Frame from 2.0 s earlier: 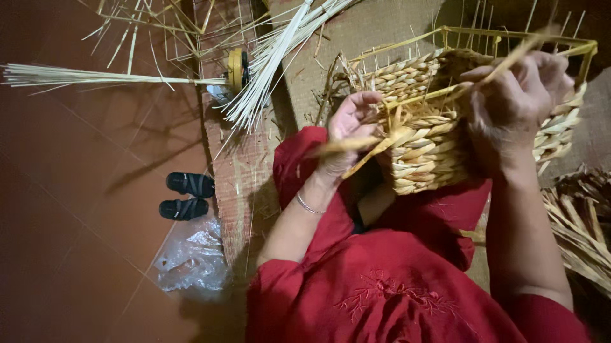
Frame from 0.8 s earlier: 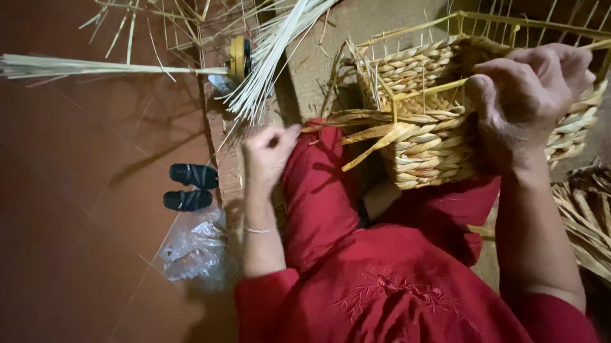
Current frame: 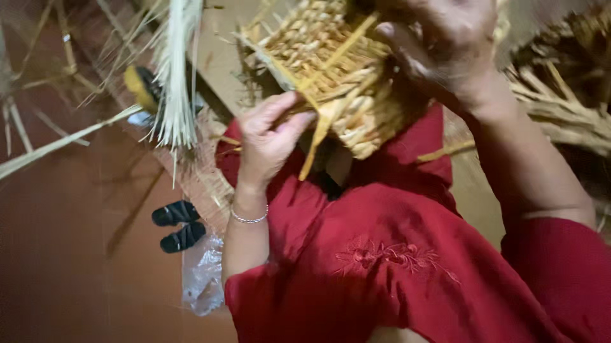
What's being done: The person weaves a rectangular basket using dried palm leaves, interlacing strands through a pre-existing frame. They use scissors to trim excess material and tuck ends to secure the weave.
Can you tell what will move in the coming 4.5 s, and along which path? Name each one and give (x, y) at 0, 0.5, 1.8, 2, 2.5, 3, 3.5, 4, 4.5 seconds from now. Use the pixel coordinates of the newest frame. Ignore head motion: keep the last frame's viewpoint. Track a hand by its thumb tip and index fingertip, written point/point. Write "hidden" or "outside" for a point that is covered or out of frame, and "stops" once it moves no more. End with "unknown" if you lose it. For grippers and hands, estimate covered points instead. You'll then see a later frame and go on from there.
rectangular woven basket: (358, 62) (400, 74) (360, 43) (358, 47) (355, 47) (360, 43) (362, 42) (359, 40) (365, 39)
thin dried palm strand: (456, 148) (506, 162) (331, 165) (330, 167) (267, 173) (253, 176) (235, 175) (255, 174) (260, 166)
left hand: (308, 114)/(300, 98) (325, 113)/(316, 101) (281, 124)/(283, 126) (267, 136)/(266, 139) (154, 145)/(150, 143) (304, 99)/(304, 90) (310, 143)/(295, 101) (307, 105)/(301, 89) (313, 89)/(298, 72)
right hand: (403, 34)/(404, 16) (443, 178)/(447, 167) (324, 102)/(317, 85) (322, 104)/(316, 89) (325, 106)/(318, 83) (332, 95)/(320, 78) (330, 94)/(323, 79) (332, 91)/(327, 81) (327, 92)/(332, 82)

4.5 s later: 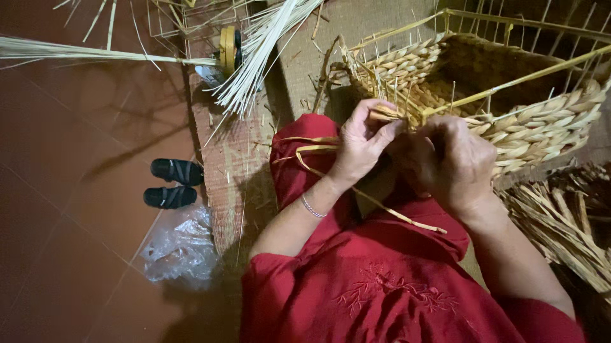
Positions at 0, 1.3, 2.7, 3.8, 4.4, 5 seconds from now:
rectangular woven basket: (473, 100) (403, 81) (394, 78) (380, 86) (407, 82) (404, 78)
thin dried palm strand: (315, 171) (383, 179) stops
long dried palm strand: hidden hidden hidden outside outside (492, 139)
left hand: (399, 123)/(392, 104) (344, 65)/(305, 32) (489, 132)/(513, 116) (454, 108)/(465, 100) (490, 130)/(509, 119) (365, 57)/(373, 53)
right hand: (418, 132)/(430, 125) (556, 96)/(567, 83) (496, 105)/(504, 102) (594, 199)/(594, 200) (589, 192)/(595, 201) (523, 152)/(525, 148)

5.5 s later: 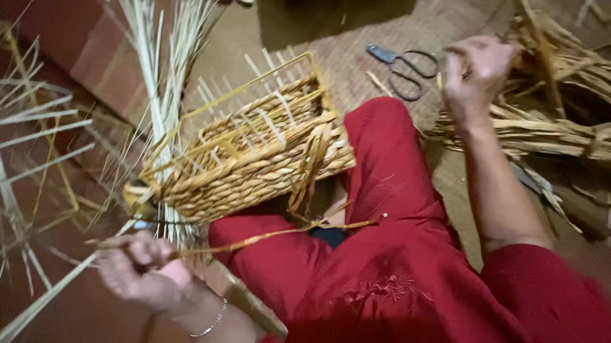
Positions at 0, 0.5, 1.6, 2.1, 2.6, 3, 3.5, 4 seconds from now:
long dried palm strand: (239, 245) (258, 252) (277, 233) (277, 233) (277, 233) (295, 228) (225, 183) (175, 207)
broad dried palm strand: (544, 52) (502, 42) (115, 266) (148, 224) (144, 233) (144, 239) (200, 212) (175, 237)
left hand: (112, 249)/(122, 245) (314, 212)/(319, 203) (184, 216)/(171, 218) (307, 133)/(303, 126) (308, 150)/(289, 135) (294, 173)/(289, 161) (227, 188)/(224, 170) (258, 272)/(223, 257)
right hand: (451, 56)/(448, 51) (497, 51)/(491, 48) (312, 122)/(309, 110) (324, 138)/(317, 131) (311, 115)/(310, 101) (304, 125)/(290, 118) (303, 128)/(301, 123) (304, 123)/(306, 118)

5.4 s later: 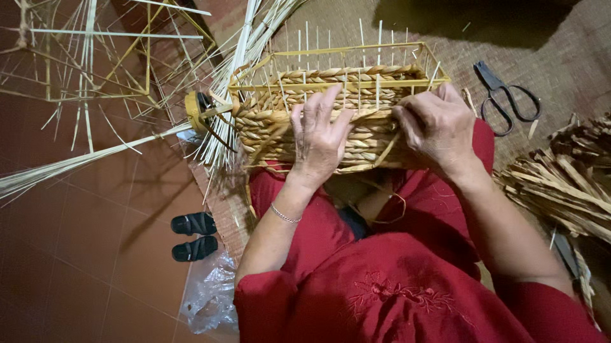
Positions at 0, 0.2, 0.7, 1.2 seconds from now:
long dried palm strand: (353, 119) (358, 123) (317, 125) (349, 116)
left hand: (349, 126)/(347, 112) (340, 131)/(346, 122) (301, 126)/(289, 109) (337, 130)/(339, 119)
right hand: (397, 108)/(405, 107) (398, 103)/(407, 106) (401, 97)/(401, 103) (400, 125)/(394, 110)

